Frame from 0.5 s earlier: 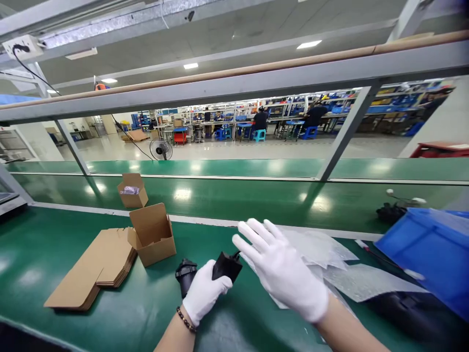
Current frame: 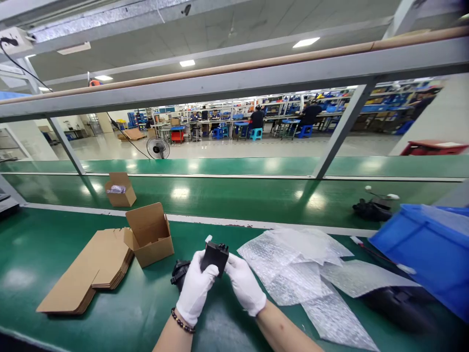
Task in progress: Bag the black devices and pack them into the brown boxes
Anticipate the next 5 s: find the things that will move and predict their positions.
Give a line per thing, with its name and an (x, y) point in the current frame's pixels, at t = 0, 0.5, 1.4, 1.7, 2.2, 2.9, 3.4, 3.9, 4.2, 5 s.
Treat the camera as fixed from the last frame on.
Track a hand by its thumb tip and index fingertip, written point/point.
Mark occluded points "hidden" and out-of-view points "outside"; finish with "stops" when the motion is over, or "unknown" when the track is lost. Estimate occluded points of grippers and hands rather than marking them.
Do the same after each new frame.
black device with cable and control box: (211, 259) (216, 266) (227, 280) (220, 271) (207, 269) (181, 280) (196, 274) (196, 274) (191, 279) (179, 294)
clear bubble wrap bag: (262, 255) (262, 253) (231, 258) (236, 243) (218, 244) (230, 265) (212, 257) (204, 259) (203, 265) (202, 292)
right hand: (216, 259)/(208, 253) (256, 262)/(264, 274) (249, 268)/(247, 276) (245, 277)/(241, 283) (233, 272)/(229, 279) (220, 282)/(218, 289) (217, 269)/(216, 281) (210, 269)/(211, 277) (200, 280)/(204, 292) (212, 274)/(211, 256)

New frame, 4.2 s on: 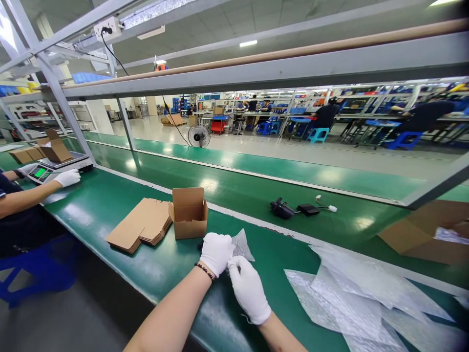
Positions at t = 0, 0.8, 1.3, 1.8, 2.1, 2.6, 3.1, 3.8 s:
black device with cable and control box: (220, 256) (208, 264) (210, 266) (201, 254) (191, 245) (202, 266) (198, 240) (207, 242)
clear bubble wrap bag: (240, 247) (241, 268) (241, 292) (228, 287) (237, 277) (219, 275) (214, 257) (206, 239)
small open brown cardboard box: (190, 213) (190, 213) (190, 213) (190, 213) (190, 213) (190, 213) (189, 214) (214, 236)
left hand: (233, 245)/(230, 250) (204, 258)/(191, 243) (215, 263)/(206, 249) (206, 255)/(194, 239) (172, 234)/(188, 231) (188, 244)/(204, 246) (183, 229)/(184, 222) (197, 251)/(199, 251)
right hand: (230, 260)/(231, 271) (246, 258)/(245, 244) (244, 271)/(243, 263) (226, 275)/(225, 250) (247, 258)/(245, 237) (205, 269)/(210, 232) (199, 247)/(200, 226) (215, 237)/(203, 230)

